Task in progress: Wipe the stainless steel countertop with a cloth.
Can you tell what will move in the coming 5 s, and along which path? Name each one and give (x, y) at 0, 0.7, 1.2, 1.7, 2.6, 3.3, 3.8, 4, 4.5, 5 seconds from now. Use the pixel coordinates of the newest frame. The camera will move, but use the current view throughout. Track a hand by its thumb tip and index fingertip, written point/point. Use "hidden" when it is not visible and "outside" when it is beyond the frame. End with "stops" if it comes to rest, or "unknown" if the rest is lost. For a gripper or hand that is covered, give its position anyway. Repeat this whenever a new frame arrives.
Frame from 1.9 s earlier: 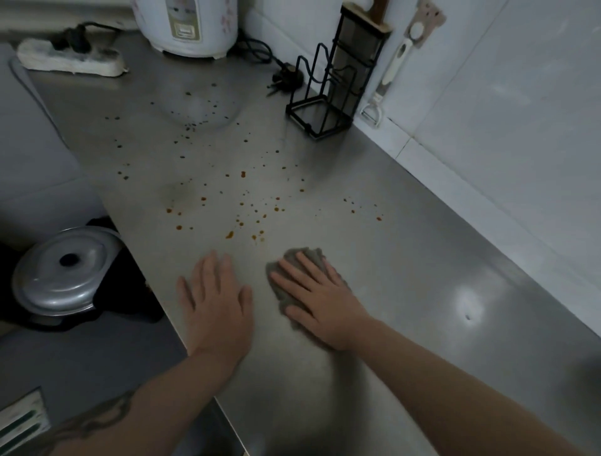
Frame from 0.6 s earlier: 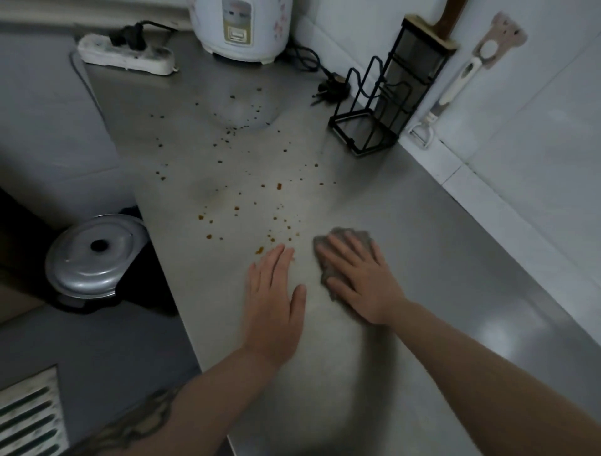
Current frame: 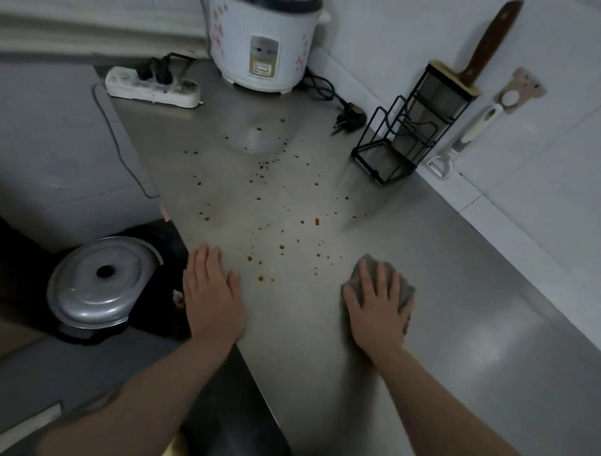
grey wiping cloth: (377, 291) (285, 249) (269, 235) (326, 238) (334, 180) (267, 201) (233, 179) (252, 196) (216, 171) (257, 170)
left hand: (229, 269)/(211, 250) (231, 271)/(217, 256) (218, 241)/(206, 232) (258, 236)/(261, 217) (275, 232)/(275, 218) (181, 180)/(172, 168) (171, 165)/(165, 155) (170, 164)/(164, 152) (160, 131)/(165, 137) (185, 149)/(186, 135)
right hand: (349, 286)/(366, 260) (256, 247)/(272, 219) (241, 232)/(253, 206) (299, 223)/(316, 203) (315, 173)/(324, 158) (240, 204)/(243, 182) (211, 192)/(208, 171) (224, 188)/(245, 172) (203, 188)/(193, 166) (234, 175)/(242, 159)

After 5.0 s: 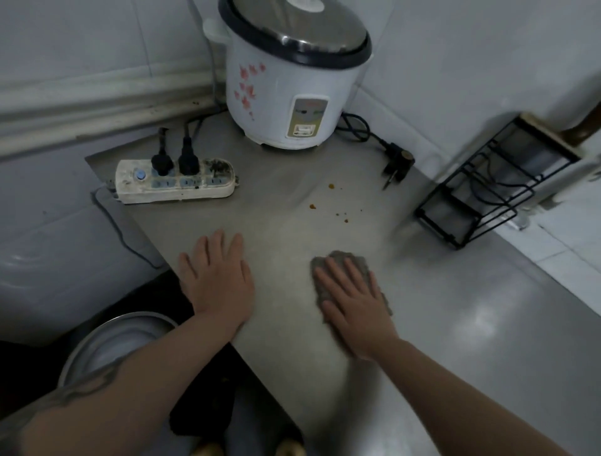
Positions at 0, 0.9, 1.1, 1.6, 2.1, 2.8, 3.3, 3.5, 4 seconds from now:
grey wiping cloth: (347, 285) (362, 192) (318, 199) (364, 227) (421, 294) (398, 348) outside outside hidden
left hand: (241, 261)/(234, 238) (279, 247)/(267, 225) (275, 240)/(263, 221) (254, 237)/(247, 225) (339, 281)/(325, 257) (350, 310)/(340, 289) outside outside unknown
right hand: (323, 300)/(319, 266) (340, 187)/(351, 172) (290, 204)/(286, 183) (335, 216)/(348, 198) (393, 303)/(391, 274) (369, 366)/(368, 340) outside outside unknown

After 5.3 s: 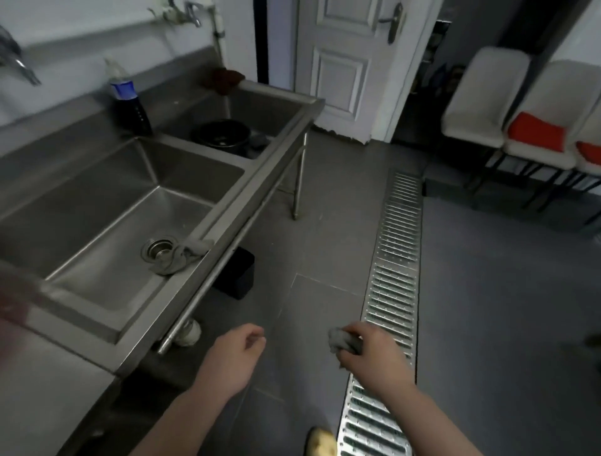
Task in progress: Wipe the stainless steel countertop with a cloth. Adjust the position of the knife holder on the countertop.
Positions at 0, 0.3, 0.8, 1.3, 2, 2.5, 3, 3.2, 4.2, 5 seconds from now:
grey wiping cloth: (345, 342) (331, 266) (269, 179) (220, 188) (206, 232) hidden hidden hidden hidden hidden
left hand: (264, 338)/(266, 331) (273, 272)/(273, 267) (229, 186)/(231, 185) (194, 214)/(187, 217) (210, 406)/(200, 411) outside unknown
right hand: (340, 353)/(337, 336) (328, 276)/(323, 267) (268, 189)/(265, 187) (228, 197)/(211, 197) (195, 323)/(174, 339) outside unknown

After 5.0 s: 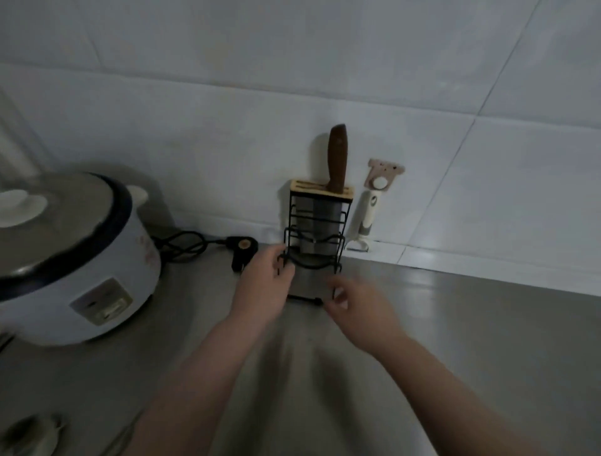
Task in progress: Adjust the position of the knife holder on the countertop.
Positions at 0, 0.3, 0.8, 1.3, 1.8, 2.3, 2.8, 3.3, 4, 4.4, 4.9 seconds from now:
black wire knife holder: (315, 243) (314, 244) (316, 248) (320, 268) (320, 284) (319, 285) (320, 285) (320, 284) (321, 284) (324, 289) (407, 304)
cleaver with wooden handle: (325, 193) (326, 191) (332, 174) (347, 117) (353, 114) (338, 182) (326, 219) (328, 227) (329, 228) (338, 230) (439, 249)
left hand: (291, 265)/(287, 245) (299, 203)/(289, 180) (311, 225)/(292, 191) (298, 245)/(298, 254) (297, 268)/(295, 280) (293, 267)/(288, 282) (291, 271)/(284, 280) (293, 272)/(287, 280) (302, 284)/(290, 271) (316, 317)/(297, 275) (399, 327)/(385, 283)
right hand: (326, 301)/(321, 283) (319, 178)/(340, 151) (329, 135)/(346, 135) (358, 28)/(383, 21) (380, 8)/outside (338, 127)/(359, 122) (327, 177)/(346, 174) (328, 191)/(346, 187) (353, 255)/(382, 235) (335, 317)/(346, 295) (419, 335)/(441, 306)

